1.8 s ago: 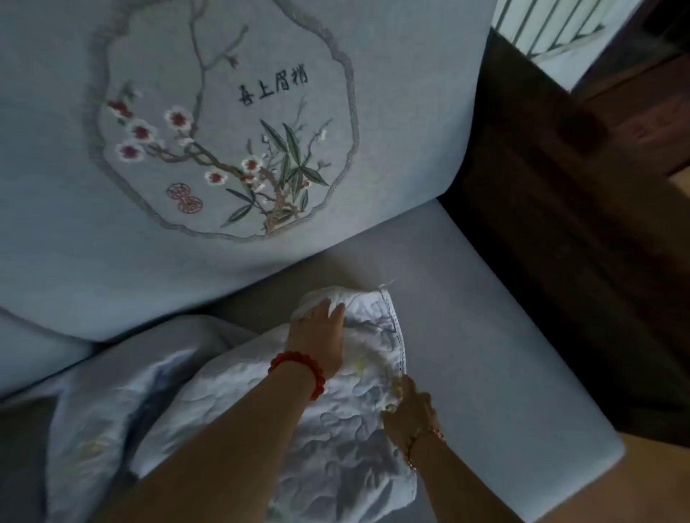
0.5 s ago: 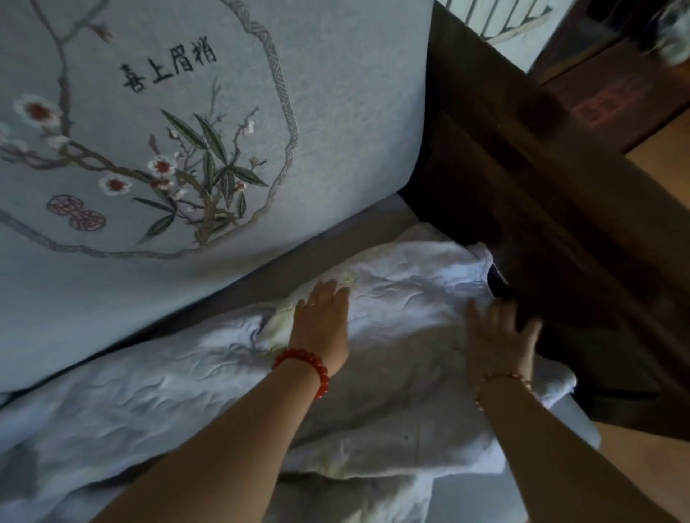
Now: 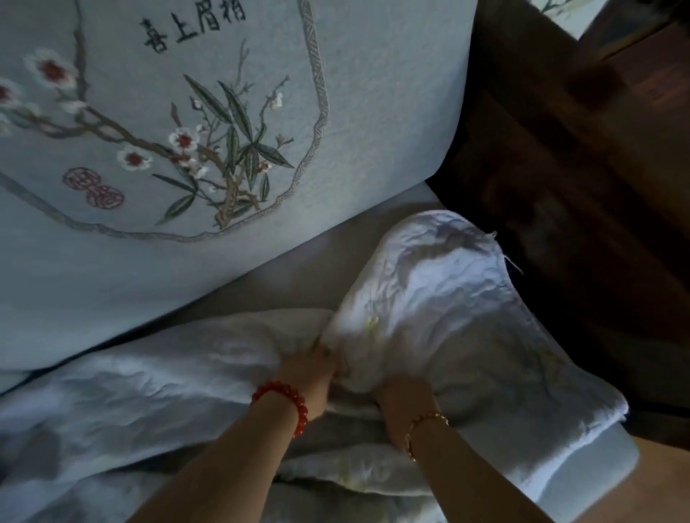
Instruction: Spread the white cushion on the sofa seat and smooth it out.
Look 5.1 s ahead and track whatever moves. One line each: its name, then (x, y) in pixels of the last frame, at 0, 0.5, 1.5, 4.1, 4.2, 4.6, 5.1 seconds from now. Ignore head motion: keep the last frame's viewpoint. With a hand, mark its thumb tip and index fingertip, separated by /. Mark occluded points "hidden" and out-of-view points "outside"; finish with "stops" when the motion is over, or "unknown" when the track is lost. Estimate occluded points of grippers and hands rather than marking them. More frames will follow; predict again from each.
white quilted cushion pad: (221, 399) (279, 435) (184, 458) outside outside outside outside
left hand: (327, 381)/(337, 365) (263, 346)/(262, 333) outside unknown
right hand: (385, 407)/(377, 394) (371, 337)/(355, 303) outside outside outside outside outside

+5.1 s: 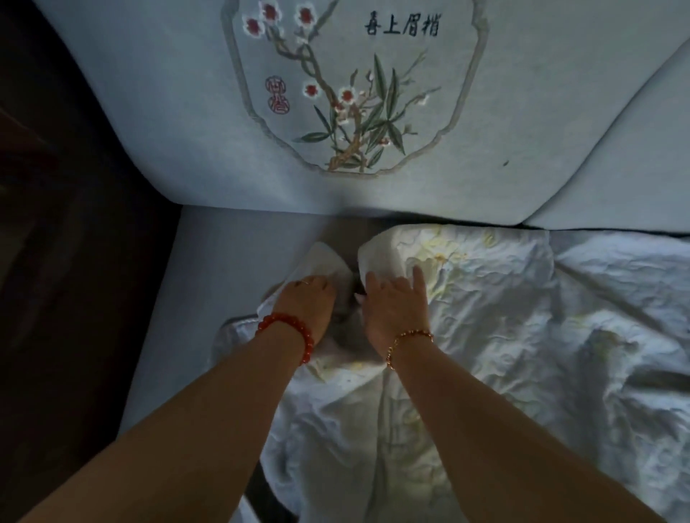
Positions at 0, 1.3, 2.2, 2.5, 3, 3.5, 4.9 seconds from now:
white quilted cushion pad: (517, 377) (507, 362) (548, 410) (685, 463) outside outside outside
left hand: (323, 294)/(331, 278) (146, 216)/(143, 161) (492, 365)/(516, 322) (689, 414)/outside outside outside outside
right hand: (362, 292)/(369, 266) (303, 281)/(305, 239) (577, 411)/(575, 359) outside outside outside outside

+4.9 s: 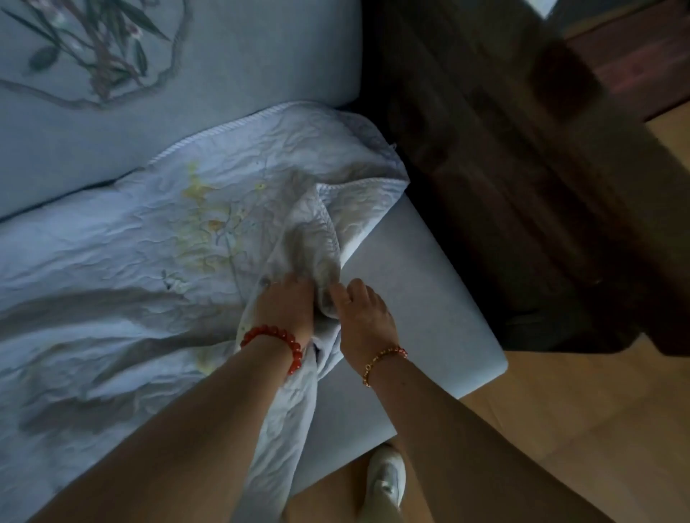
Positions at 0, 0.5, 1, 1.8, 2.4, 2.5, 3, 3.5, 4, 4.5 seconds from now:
white quilted cushion pad: (151, 334) (181, 335) (212, 336) (190, 273) (191, 247) (193, 242) (203, 233) (200, 209) (313, 231) (303, 242)

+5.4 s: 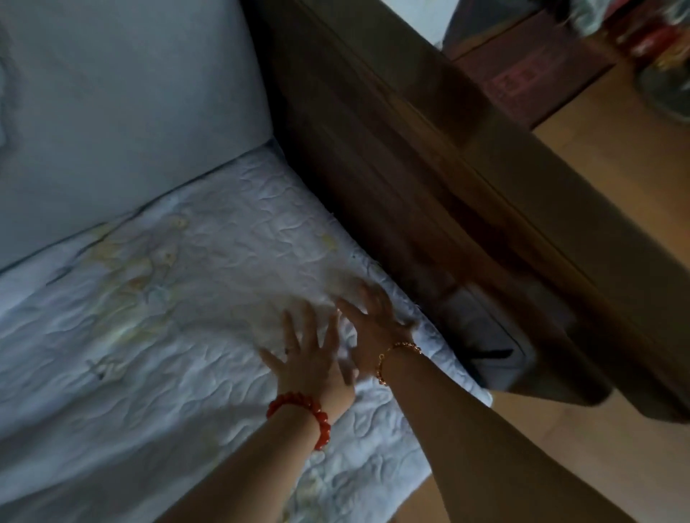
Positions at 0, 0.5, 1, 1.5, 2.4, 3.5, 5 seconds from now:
white quilted cushion pad: (151, 377) (200, 437) outside outside outside outside outside
left hand: (351, 357)/(335, 304) (440, 457)/(421, 390) outside/(298, 472) outside outside outside (73, 290)/(40, 253)
right hand: (346, 358)/(335, 293) (414, 400)/(412, 342) (361, 479)/(338, 450) outside outside outside (83, 255)/(96, 218)

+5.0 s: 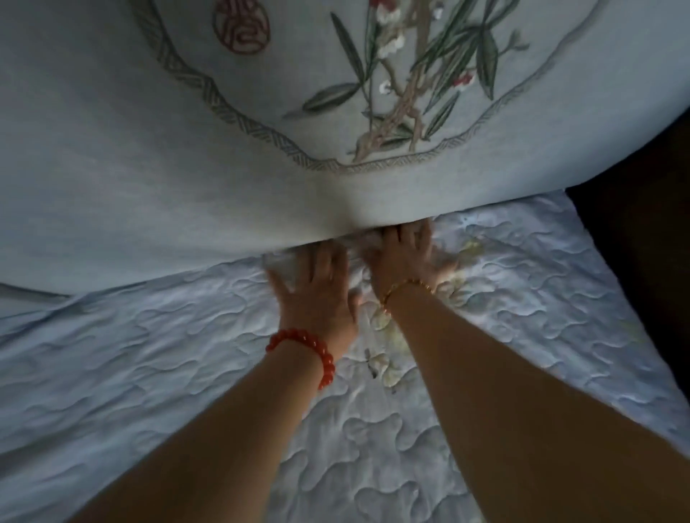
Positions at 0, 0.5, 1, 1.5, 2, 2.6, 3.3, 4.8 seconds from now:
white quilted cushion pad: (172, 394) outside outside outside outside outside outside outside
left hand: (364, 286)/(346, 236) outside/(271, 480) outside outside outside outside outside outside
right hand: (366, 248)/(384, 212) (345, 416)/(344, 353) outside/(67, 507) outside outside outside outside outside

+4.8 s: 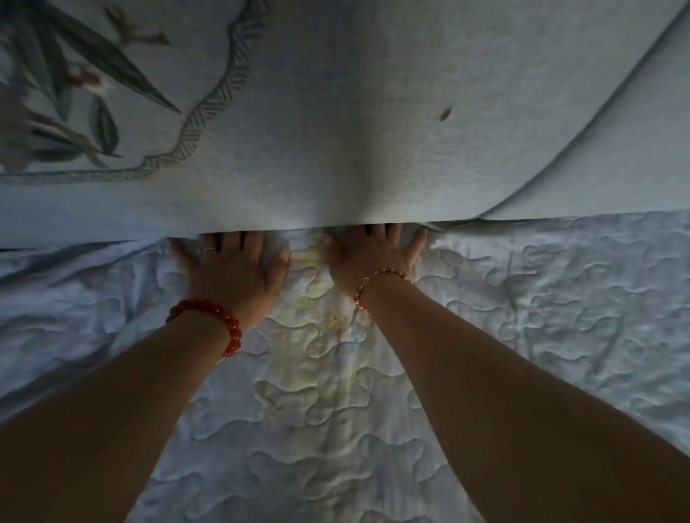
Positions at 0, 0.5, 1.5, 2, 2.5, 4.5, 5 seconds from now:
white quilted cushion pad: (367, 421) (354, 429) (230, 413) (219, 409) (210, 409) (89, 444) (246, 480)
left hand: (282, 251)/(255, 225) (270, 262)/(265, 237) outside outside outside outside (18, 394)/outside
right hand: (330, 232)/(345, 212) (335, 235)/(343, 221) (12, 338)/(32, 309) (8, 355)/(4, 324) outside outside (16, 417)/(10, 348)

